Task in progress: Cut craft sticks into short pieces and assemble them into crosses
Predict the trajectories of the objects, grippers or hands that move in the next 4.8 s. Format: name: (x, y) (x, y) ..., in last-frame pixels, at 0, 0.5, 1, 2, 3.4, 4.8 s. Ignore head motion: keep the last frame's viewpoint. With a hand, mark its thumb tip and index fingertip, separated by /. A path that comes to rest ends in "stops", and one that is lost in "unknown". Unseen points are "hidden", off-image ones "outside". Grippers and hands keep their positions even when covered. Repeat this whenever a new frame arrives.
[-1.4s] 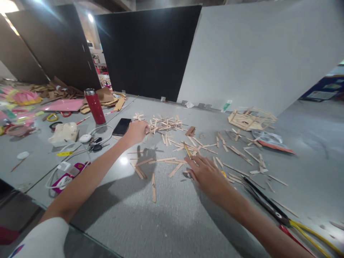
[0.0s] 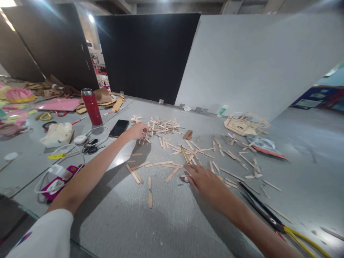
small craft stick cross: (145, 138) (143, 140) (149, 135) (147, 133) (151, 138) (153, 133)
yellow pencil: (184, 155) (184, 155) (184, 155) (184, 155) (184, 155) (188, 161)
left hand: (148, 136)/(149, 133) (148, 138)/(148, 134) (153, 137)/(154, 132) (148, 133)/(148, 129) (152, 135)/(152, 131) (152, 130)/(153, 132)
right hand: (189, 175)/(183, 169) (190, 176)/(183, 172) (190, 176)/(184, 173) (191, 177)/(184, 172) (191, 178)/(184, 173) (199, 173)/(196, 175)

